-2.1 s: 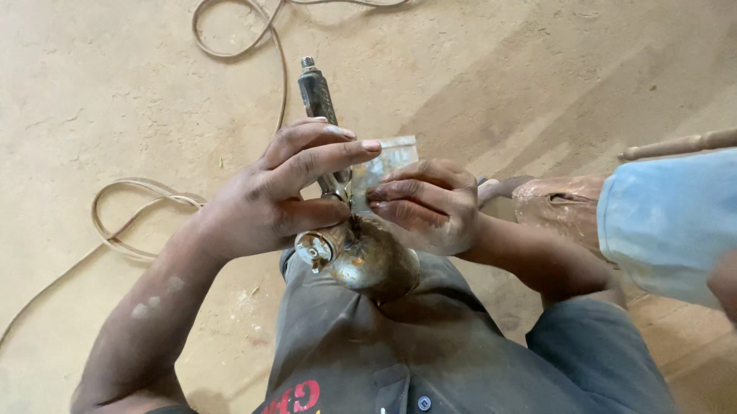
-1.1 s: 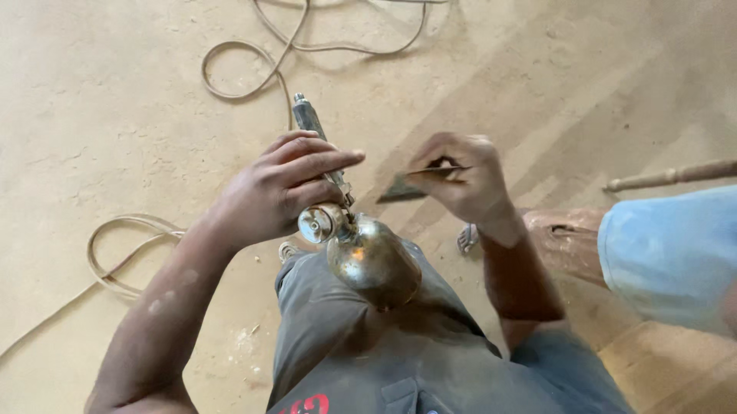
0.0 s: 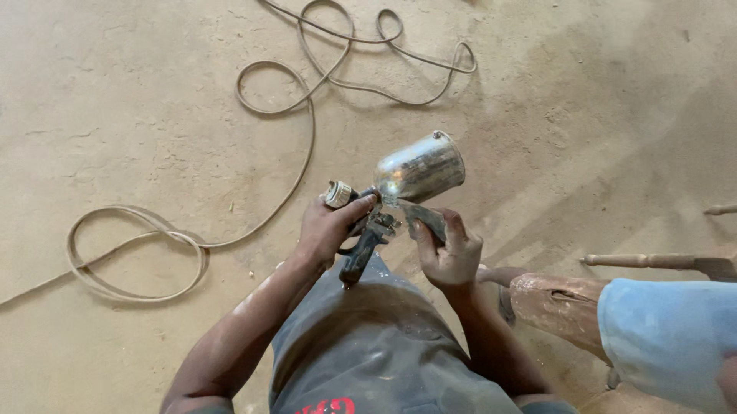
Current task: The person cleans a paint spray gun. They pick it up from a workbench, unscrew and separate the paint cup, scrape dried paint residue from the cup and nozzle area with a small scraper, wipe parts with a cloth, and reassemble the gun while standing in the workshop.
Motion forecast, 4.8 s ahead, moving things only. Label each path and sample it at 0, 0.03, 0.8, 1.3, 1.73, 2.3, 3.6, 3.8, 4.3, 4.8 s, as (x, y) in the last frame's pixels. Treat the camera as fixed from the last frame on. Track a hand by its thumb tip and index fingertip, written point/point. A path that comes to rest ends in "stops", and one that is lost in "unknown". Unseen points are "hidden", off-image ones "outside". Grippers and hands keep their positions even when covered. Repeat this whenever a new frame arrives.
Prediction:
metal spray gun with paint cup: (389, 195) (389, 195) (385, 212) (389, 228) (378, 229) (319, 228) (336, 230) (340, 236) (363, 233) (363, 219)
flat rectangular metal scraper: (424, 220) (423, 219) (461, 235) (424, 293) (438, 320) (429, 253) (417, 261) (425, 265) (394, 261) (399, 261)
left hand: (367, 200)/(367, 207) (367, 200)/(367, 208) (367, 227)/(370, 229) (389, 276)/(387, 252) (383, 302)/(385, 253) (350, 303)/(373, 244) (373, 301)/(372, 283) (372, 308)/(375, 286) (385, 304)/(386, 288) (385, 287)/(383, 279)
right hand: (420, 222)/(430, 212) (418, 221)/(428, 212) (449, 236)/(449, 227) (422, 297)/(422, 273) (444, 317)/(443, 304) (426, 257)/(450, 221) (422, 269)/(446, 249) (426, 271)/(448, 258) (408, 286)/(411, 277) (411, 279)/(422, 270)

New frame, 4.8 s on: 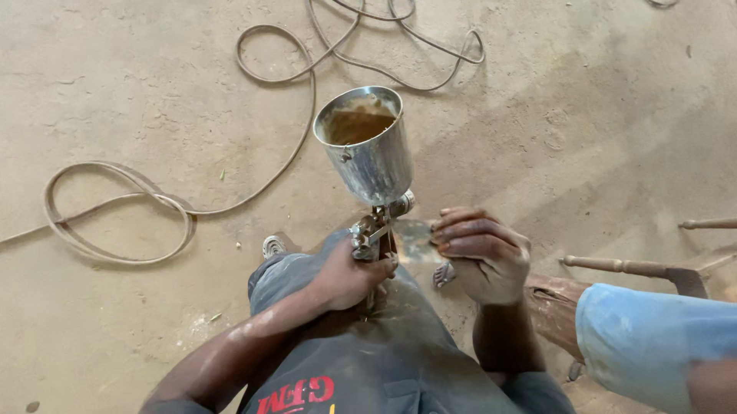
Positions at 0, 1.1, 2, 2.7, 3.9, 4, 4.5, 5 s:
metal spray gun with paint cup: (378, 198) (380, 231) (385, 240) (414, 220) (327, 205) (315, 206) (314, 220) (312, 240)
flat rectangular metal scraper: (420, 239) (441, 262) (450, 284) (489, 277) hidden hidden hidden (410, 284)
left hand: (394, 266)/(393, 257) (392, 299)/(397, 287) (397, 297)/(388, 294) (391, 267)/(389, 249) (285, 223)/(285, 203) (275, 233)/(270, 212) (260, 259)/(250, 241) (270, 239)/(270, 223)
right hand: (431, 257)/(442, 249) (447, 267)/(468, 257) (456, 289)/(478, 286) (490, 273)/(502, 261) (427, 346)/(447, 350) (428, 339)/(449, 340) (475, 242)/(548, 213) (427, 284)/(424, 276)

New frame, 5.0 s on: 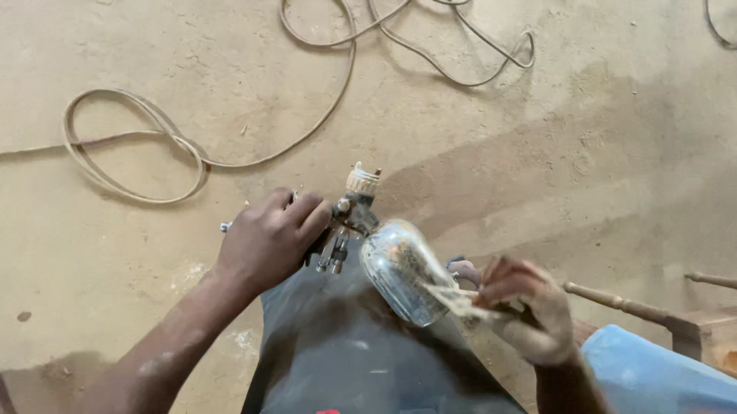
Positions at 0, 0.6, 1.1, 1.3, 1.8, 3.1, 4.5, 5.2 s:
metal spray gun with paint cup: (366, 232) (395, 238) (397, 237) (407, 247) (420, 263) (435, 296) (491, 285) (548, 314)
flat rectangular metal scraper: (466, 302) (444, 278) (458, 299) (468, 295) (466, 296) (481, 299) (576, 280) (648, 308)
left hand: (322, 222)/(326, 206) (346, 226)/(352, 212) (341, 223)/(356, 208) (346, 228)/(362, 217) (361, 238)/(387, 237) (409, 243)/(411, 259) (464, 238)/(479, 252) (524, 260)/(538, 279)
right hand: (485, 307)/(485, 299) (453, 316)/(435, 295) (454, 327)/(436, 305) (460, 329)/(441, 305) (470, 341)/(451, 313) (517, 342)/(488, 335) (582, 328)/(573, 314) (635, 357)/(627, 339)

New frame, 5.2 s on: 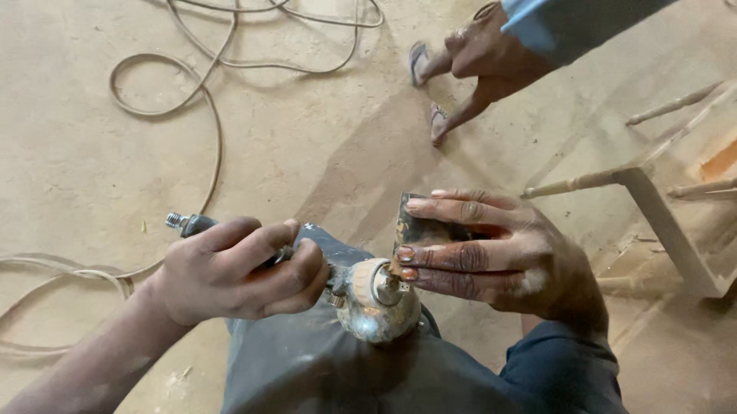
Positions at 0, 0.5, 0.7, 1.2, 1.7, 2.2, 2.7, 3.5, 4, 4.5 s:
metal spray gun with paint cup: (357, 287) (368, 187) (384, 122) outside outside outside outside outside outside hidden
flat rectangular metal scraper: (424, 232) (472, 143) (453, 116) outside outside outside outside outside outside hidden
left hand: (310, 245)/(320, 261) (317, 181)/(342, 164) (334, 123)/(355, 99) outside outside outside outside outside outside outside
right hand: (439, 290)/(413, 279) (466, 149)/(467, 126) (462, 111)/(463, 90) outside outside outside outside outside outside outside

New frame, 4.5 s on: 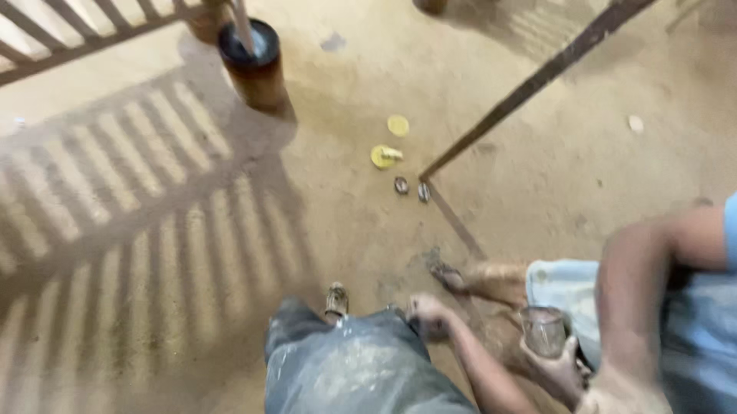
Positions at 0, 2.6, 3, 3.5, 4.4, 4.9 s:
metal spray gun with paint cup: hidden (268, 128) (244, 121) (248, 84) outside (342, 19)
flat rectangular metal scraper: hidden (388, 258) (395, 203) (387, 152) (369, 112) (373, 126)
left hand: (271, 341)/(269, 361) (277, 148)/(268, 149) (246, 135)/(236, 135) (260, 100)/(255, 102) outside (339, 26)/(335, 26)
right hand: (401, 305)/(409, 301) (400, 228)/(403, 233) (403, 168)/(407, 170) (399, 106)/(400, 111) (400, 72)/(399, 78) (407, 95)/(408, 103)

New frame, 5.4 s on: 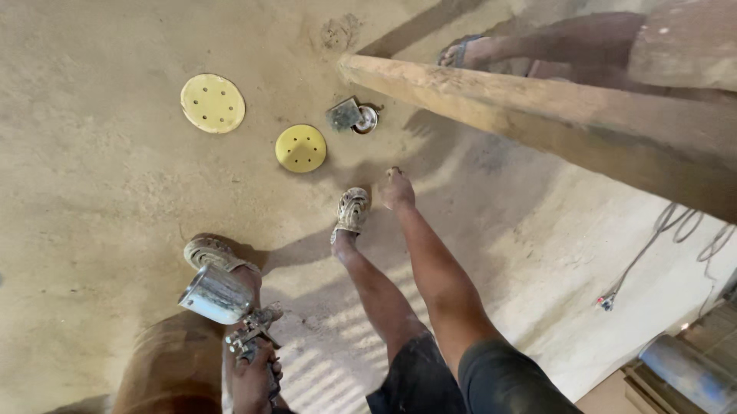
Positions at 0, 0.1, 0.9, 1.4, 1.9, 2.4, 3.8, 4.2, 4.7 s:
metal spray gun with paint cup: (240, 316) (248, 297) (242, 273) (250, 267) (242, 266) (243, 249) (236, 220) stops
flat rectangular metal scraper: (344, 115) (344, 115) (344, 115) (344, 115) (344, 115) (344, 115) (344, 115) (344, 115) (323, 147)
round metal paint cup lid: (365, 118) (365, 118) (361, 142) (352, 146) (337, 152) (338, 185) (318, 178) (292, 219) (296, 202)
left hand: (269, 338)/(270, 342) (274, 320)/(276, 327) (262, 297)/(263, 300) (270, 289)/(271, 296) (263, 290)/(259, 288) (265, 267)/(265, 269) (245, 227)/(230, 230) (263, 214)/(284, 195) (265, 207)/(287, 183)
right hand: (368, 174)/(384, 152) (360, 152)/(381, 126) (367, 146)/(359, 124) (346, 142)/(354, 114) (329, 139)/(337, 129) (334, 174)/(339, 175) (314, 184)/(314, 164) (293, 220)/(285, 196) (305, 150)/(320, 134)

